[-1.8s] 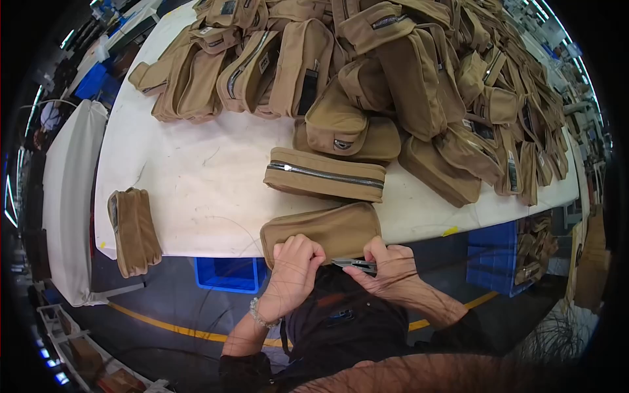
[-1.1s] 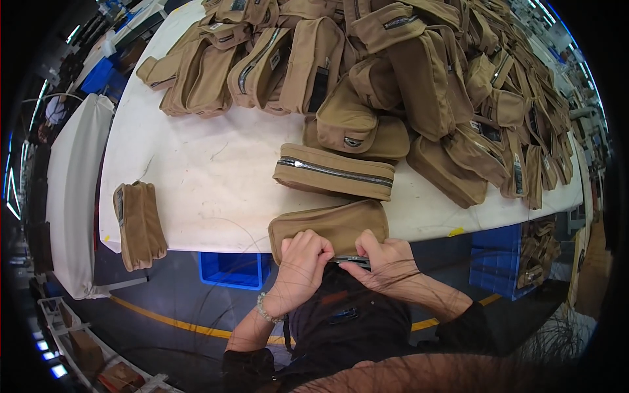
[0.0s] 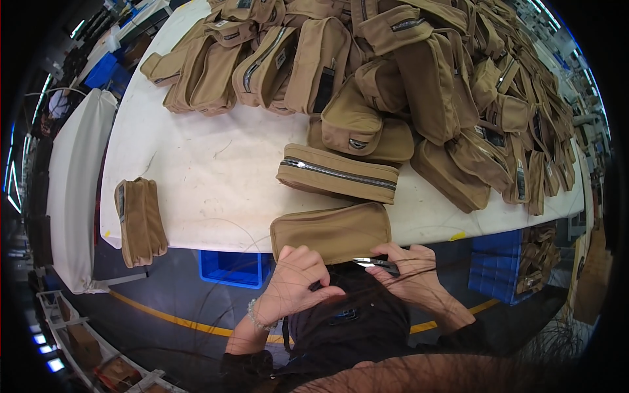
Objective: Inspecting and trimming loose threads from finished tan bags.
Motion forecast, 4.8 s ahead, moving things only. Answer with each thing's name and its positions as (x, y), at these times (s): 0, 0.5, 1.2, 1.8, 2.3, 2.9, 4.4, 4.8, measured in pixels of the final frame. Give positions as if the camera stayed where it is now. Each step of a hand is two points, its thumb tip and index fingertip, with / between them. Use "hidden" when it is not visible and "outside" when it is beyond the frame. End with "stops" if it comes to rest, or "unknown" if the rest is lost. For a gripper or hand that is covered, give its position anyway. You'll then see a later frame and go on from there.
metal thread snips: (375, 263) (367, 263) (365, 263) (366, 262) (360, 263) (361, 262) (357, 263) (355, 263)
left hand: (338, 290)/(328, 281) (337, 266)/(335, 260) (326, 259)/(326, 254) (325, 273)/(333, 257) (327, 261)/(330, 256) (325, 263)/(332, 257) (329, 257)/(329, 254) (329, 258)/(330, 256)
right hand: (369, 271)/(380, 256) (361, 272)/(370, 257) (359, 269)/(373, 263) (358, 268)/(372, 261) (354, 268)/(371, 256) stops

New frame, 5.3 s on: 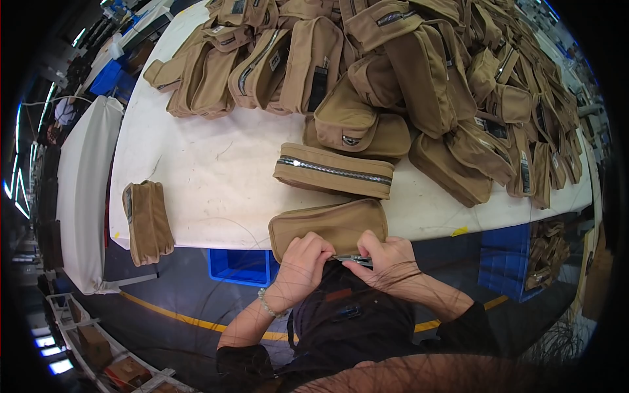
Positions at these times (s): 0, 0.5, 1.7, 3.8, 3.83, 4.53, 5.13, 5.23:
metal thread snips: (355, 259) (378, 251) (371, 266) (381, 257) (382, 256) (377, 261) stops
left hand: (329, 256)/(329, 254) (332, 295)/(317, 292) (338, 258)/(343, 250) (339, 301)/(327, 293) (339, 294)/(329, 288) (327, 260)/(325, 253) (338, 286)/(335, 276) (340, 284)/(335, 273)
right hand: (349, 265)/(365, 252) (366, 258)/(384, 241) (364, 253)/(370, 252) (383, 258)/(378, 237) (383, 256)/(376, 239) (379, 257)/(371, 247) (370, 269)/(371, 247) (374, 265)/(370, 247)

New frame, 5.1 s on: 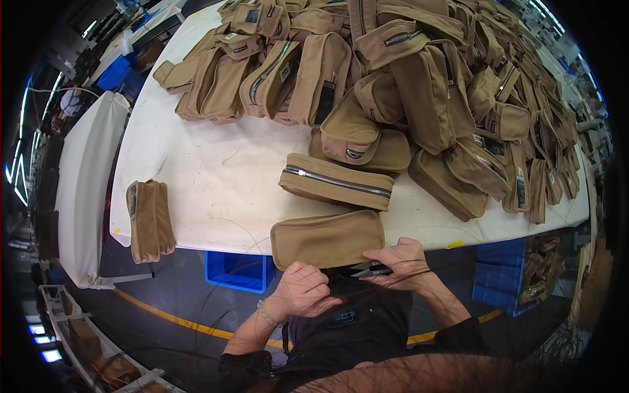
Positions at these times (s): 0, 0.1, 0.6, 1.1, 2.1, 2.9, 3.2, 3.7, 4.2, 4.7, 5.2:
tan canvas zipper pouch: (328, 241) (328, 241) (328, 242) (327, 241) (320, 249) (320, 245) (315, 246) stops
metal thread snips: (371, 269) (371, 270) (375, 268) (375, 266) (379, 249) (367, 233) (364, 236) (355, 235) hidden hidden hidden
left hand: (335, 293)/(333, 283) (337, 291)/(333, 280) (327, 330)/(323, 319) (342, 322)/(345, 309) (318, 259)/(332, 239) (317, 249)/(328, 230) (316, 247)/(321, 238) (322, 242)/(322, 238) (325, 241)/(326, 238) (326, 242)/(327, 239) (320, 241)/(322, 240)
right hand: (367, 277)/(368, 257) (370, 274)/(367, 257) (372, 267)/(368, 257) (372, 265)/(367, 256) (362, 254)/(376, 259) (351, 245)/(368, 250) (348, 244)/(365, 252) (357, 244)/(362, 226) (361, 244)/(353, 237) stops

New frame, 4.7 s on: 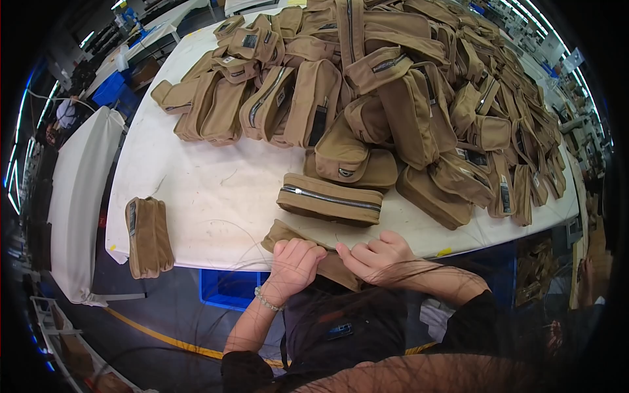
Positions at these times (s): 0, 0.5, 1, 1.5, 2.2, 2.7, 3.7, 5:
left hand: (322, 255)/(323, 253) (317, 255)/(318, 253) (317, 253)/(319, 251) (318, 253)/(319, 253) (319, 253)/(320, 252) (320, 253)/(321, 253) (325, 290)/(318, 287) (321, 257)/(318, 252)

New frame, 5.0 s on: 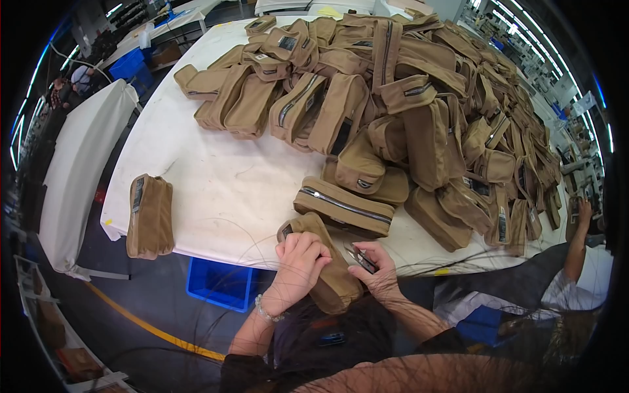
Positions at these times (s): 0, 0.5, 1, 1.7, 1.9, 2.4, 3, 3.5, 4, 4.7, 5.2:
tan canvas zipper pouch: (320, 263) (320, 264) (320, 264) (320, 265) (319, 264) (318, 265) (325, 259) (328, 267) (334, 270) stops
metal thread snips: (362, 259) (347, 261) (343, 262) (343, 262) (344, 261) (349, 265) (357, 265) (360, 266) (382, 256) (353, 264) (352, 264)
left hand: (327, 262)/(325, 256) (328, 263)/(327, 258) (329, 265)/(329, 261) (329, 267)/(327, 263) (329, 268)/(326, 265) (318, 287)/(311, 281) (334, 259)/(325, 248) (331, 258)/(329, 254) (342, 259)/(342, 256) stops
right hand: (350, 267)/(355, 248) (354, 269)/(355, 256) (353, 269)/(353, 257) (353, 269)/(354, 259) (354, 268)/(356, 257) (333, 272)/(340, 268) (338, 268)/(346, 269) (342, 274)/(344, 273) (370, 261)/(375, 245) (362, 272)/(366, 261) (359, 273)/(364, 262)

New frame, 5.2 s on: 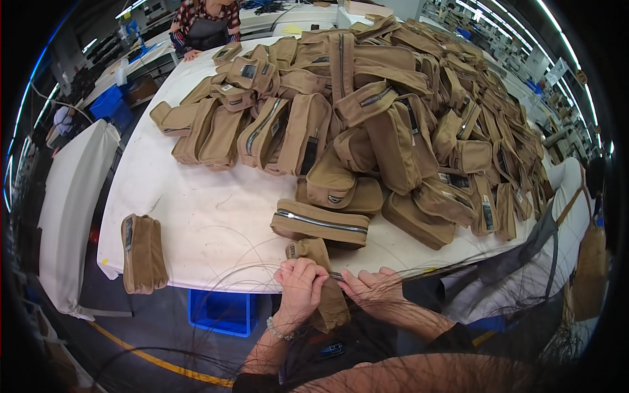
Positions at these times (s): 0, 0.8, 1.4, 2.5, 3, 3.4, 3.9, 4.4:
metal thread snips: (336, 276) (336, 274) (335, 272) (327, 282) (338, 286) (341, 284) (339, 282) (353, 274)
left hand: (325, 277)/(323, 273) (308, 271)/(303, 263) (322, 254)/(318, 245) (309, 289)/(306, 275) (320, 283)/(319, 272) (319, 284)/(321, 274) (318, 285)/(321, 277) (324, 280)/(328, 276)
right hand: (345, 284)/(347, 273) (338, 285)/(337, 272) (321, 279)/(326, 263) (313, 287)/(318, 276) (324, 287)/(325, 284) (327, 284)/(326, 280) (326, 282)/(325, 277) (345, 277)/(351, 264)

